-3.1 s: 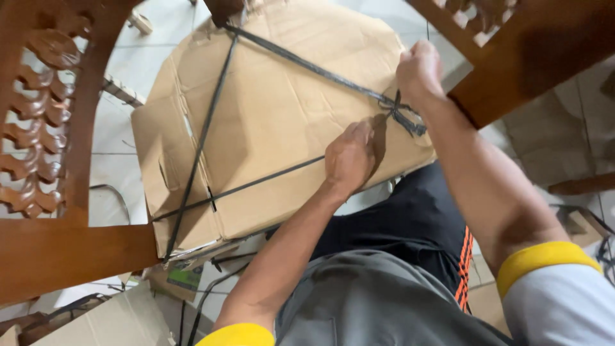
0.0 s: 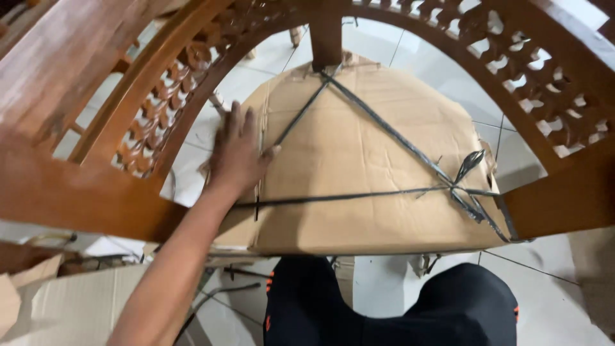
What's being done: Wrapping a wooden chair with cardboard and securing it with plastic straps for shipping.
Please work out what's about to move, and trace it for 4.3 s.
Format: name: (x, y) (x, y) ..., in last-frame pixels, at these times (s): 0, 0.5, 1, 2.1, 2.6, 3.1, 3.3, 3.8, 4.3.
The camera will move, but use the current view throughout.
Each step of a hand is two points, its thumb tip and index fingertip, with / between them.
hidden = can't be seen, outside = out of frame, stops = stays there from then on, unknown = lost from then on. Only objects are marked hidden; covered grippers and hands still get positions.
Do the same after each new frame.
carved wooden armchair with cardboard-wrapped seat: (336, 144) (336, 144) (338, 111) (344, 92) (332, 106) (320, 95) (331, 98) (477, 24) (523, 37)

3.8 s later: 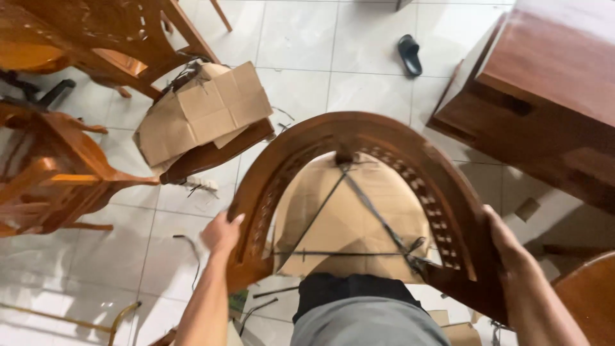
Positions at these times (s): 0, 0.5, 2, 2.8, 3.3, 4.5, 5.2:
carved wooden armchair with cardboard-wrapped seat: (354, 202) (376, 197) (383, 201) stops
creased cardboard sheet with a slit: (204, 113) (204, 113) (204, 113) (204, 113) (206, 112) outside (101, 166)
left hand: (241, 214)/(230, 220) (267, 199)/(252, 203) (208, 320)/(215, 323) (199, 231)/(203, 235) (195, 141)/(205, 152) outside outside/(11, 149)
right hand: (478, 201)/(458, 213) (514, 208)/(495, 218) (258, 206)/(276, 188) (256, 170)/(254, 158) (264, 174)/(263, 160) (258, 168)/(262, 159) (197, 195)/(211, 181)

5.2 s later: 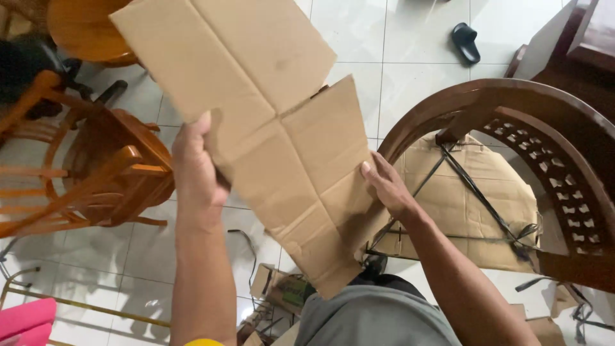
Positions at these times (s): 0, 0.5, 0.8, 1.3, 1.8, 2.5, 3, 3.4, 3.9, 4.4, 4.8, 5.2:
creased cardboard sheet with a slit: (274, 130) (398, 163) (409, 161) (438, 167) (408, 164) (405, 136) (404, 145) (402, 151) (399, 146) (402, 137) (391, 136) (393, 128)
left hand: (207, 111)/(208, 106) (381, 198)/(351, 170) (402, 214)/(370, 175) (412, 212)/(407, 218) (370, 194)/(345, 199) (378, 215)/(354, 181) (378, 207)/(347, 176) (367, 206)/(346, 184) (328, 240)/(313, 229) (289, 266)/(289, 276) (265, 164)/(275, 174) (259, 131)/(266, 143)
right hand: (360, 164)/(362, 153) (428, 206)/(425, 205) (417, 219)/(415, 218) (414, 212)/(408, 210) (417, 226)/(411, 233) (393, 201)/(395, 196) (406, 250)/(415, 244) (432, 315)/(437, 311) (436, 277)/(439, 272) (385, 166)/(404, 161) (360, 146)/(399, 140) (358, 142)/(396, 136)

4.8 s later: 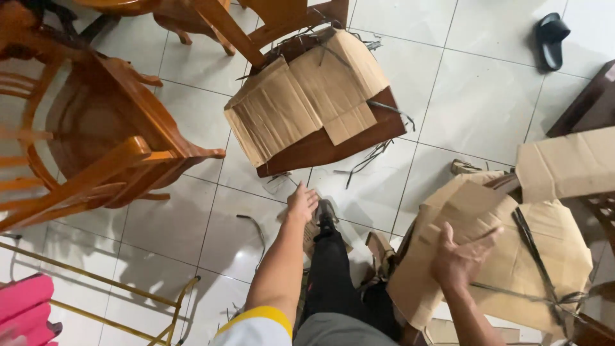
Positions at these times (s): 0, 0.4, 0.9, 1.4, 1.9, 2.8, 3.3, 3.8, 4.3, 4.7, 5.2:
creased cardboard sheet with a slit: (485, 211) (488, 201) (491, 207) (490, 200) (499, 221) (539, 208) stops
folded cardboard sheet with red mark: (306, 96) (303, 89) (297, 70) (159, 72) (265, 280) (497, 241) outside outside outside outside outside
left hand: (300, 181)/(308, 189) (293, 132)/(298, 143) (266, 92)/(267, 90) (186, 132)/(184, 117) outside/(256, 310) (435, 338)/(456, 269) outside outside outside (538, 327)/(516, 301) outside
right hand: (447, 223)/(503, 230) (443, 212)/(496, 218) (445, 215)/(499, 219) (450, 223)/(505, 226) (531, 317)/(543, 275) outside/(611, 330) outside outside outside outside outside

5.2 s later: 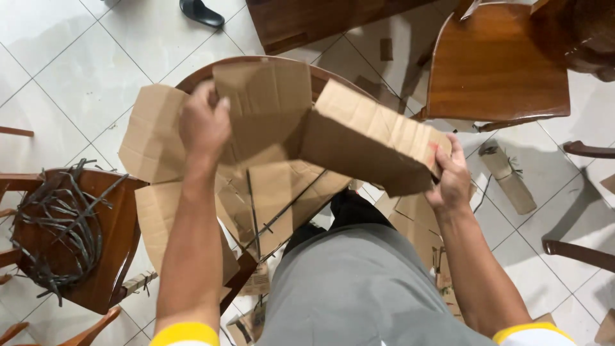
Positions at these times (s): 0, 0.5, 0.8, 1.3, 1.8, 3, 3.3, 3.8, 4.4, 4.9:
carved wooden armchair with cardboard-wrapped seat: (283, 187) (283, 187) (283, 187) (283, 187) (283, 187) (283, 187) (283, 187) (283, 187) (273, 163) (270, 170)
folded cardboard sheet with red mark: (322, 125) (335, 91) (325, 93) (327, 91) (326, 87) (319, 84) (323, 78) stops
left hand: (228, 103)/(223, 92) (336, 93)/(323, 63) (282, 63)/(266, 100) (293, 60)/(263, 83) (309, 49)/(288, 72) (307, 55)/(292, 78) (315, 45)/(287, 81) (336, 74)/(298, 90) (329, 176)/(323, 177) (315, 194)/(305, 194)
right hand: (437, 147)/(448, 134) (410, 119)/(427, 103) (405, 121)/(414, 112) (412, 122)/(419, 108) (361, 128)/(378, 94) (371, 118)/(370, 95) (355, 121)/(357, 74) (351, 119)/(355, 73) (359, 101)/(353, 77) (344, 111)/(351, 69)

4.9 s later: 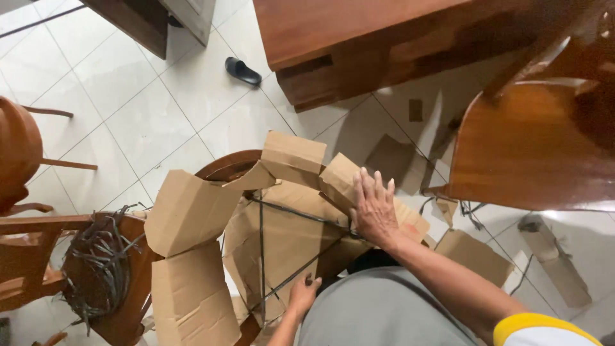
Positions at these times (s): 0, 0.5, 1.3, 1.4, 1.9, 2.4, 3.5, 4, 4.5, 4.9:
folded cardboard sheet with red mark: (329, 175) (326, 176) (326, 178) (324, 176) (327, 179) (327, 183) (286, 225) stops
left hand: (320, 275)/(312, 270) (311, 286)/(304, 283) (246, 173)/(244, 172) (243, 172)/(240, 170) (286, 270)/(268, 253) (314, 345)/(316, 345) outside outside outside outside
right hand: (351, 207)/(357, 172) (355, 200)/(350, 171) (359, 203)/(357, 175) (354, 199)/(349, 175) (345, 199)/(338, 162) (335, 211)/(335, 167) outside/(312, 324) (353, 316)/(343, 299) (346, 317)/(336, 300) (357, 335)/(359, 315)

